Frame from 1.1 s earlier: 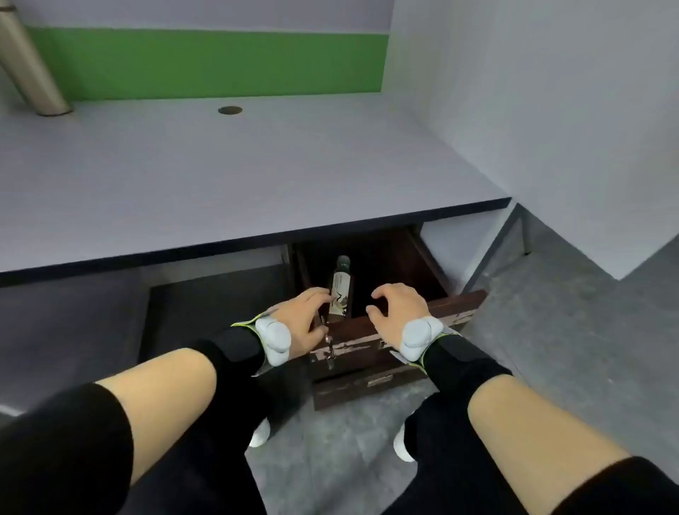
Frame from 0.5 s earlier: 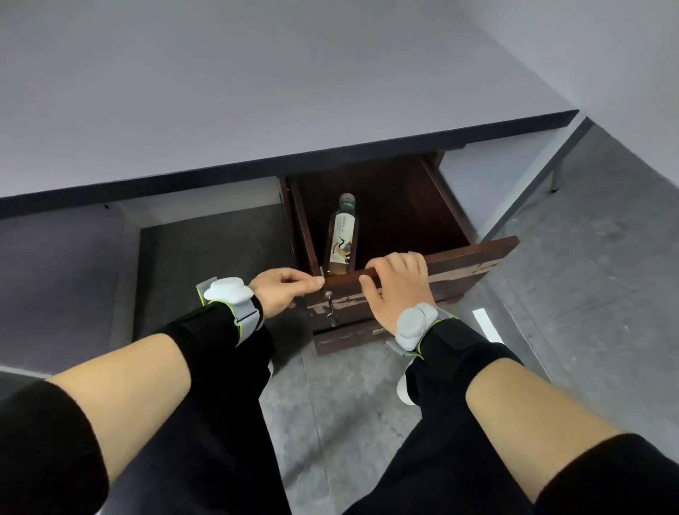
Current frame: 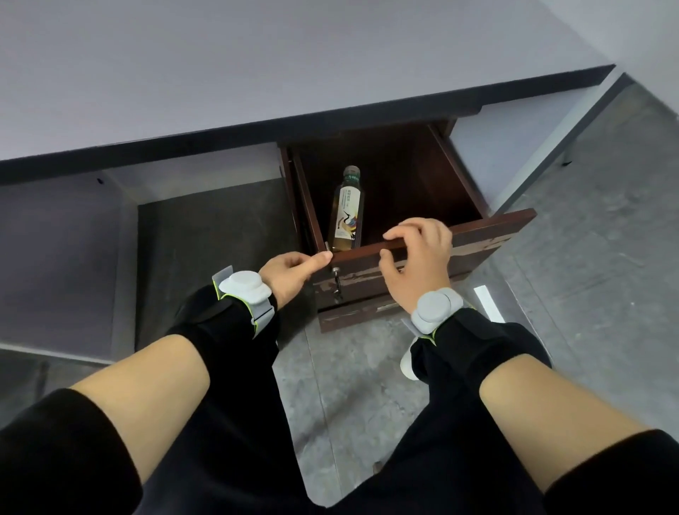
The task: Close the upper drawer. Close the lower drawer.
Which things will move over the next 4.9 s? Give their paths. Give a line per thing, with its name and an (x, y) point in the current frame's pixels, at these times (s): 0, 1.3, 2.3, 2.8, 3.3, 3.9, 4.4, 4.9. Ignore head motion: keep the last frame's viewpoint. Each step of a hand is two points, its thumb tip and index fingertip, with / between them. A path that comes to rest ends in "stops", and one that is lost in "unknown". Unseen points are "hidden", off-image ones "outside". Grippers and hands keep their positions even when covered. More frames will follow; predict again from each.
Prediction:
dark wooden drawer with lock and peeling front: (416, 260) (394, 207) (367, 163) stops
plain dark wooden drawer: (363, 312) (363, 312) (363, 312) (363, 312) (363, 312) (386, 262) (379, 238) (375, 209)
left hand: (328, 249)/(319, 272) (320, 250)/(313, 237) (323, 202)/(300, 186) (314, 235)/(300, 219) (337, 326)/(323, 313) (327, 314)/(327, 311) (326, 282)/(324, 286) (310, 245)/(311, 259)
right hand: (387, 249)/(390, 238) (378, 233)/(375, 218) (364, 208)/(358, 210) (366, 220)/(359, 226) (377, 289)/(366, 300) (391, 282)/(385, 294) (381, 243)/(375, 259) (361, 230)/(361, 235)

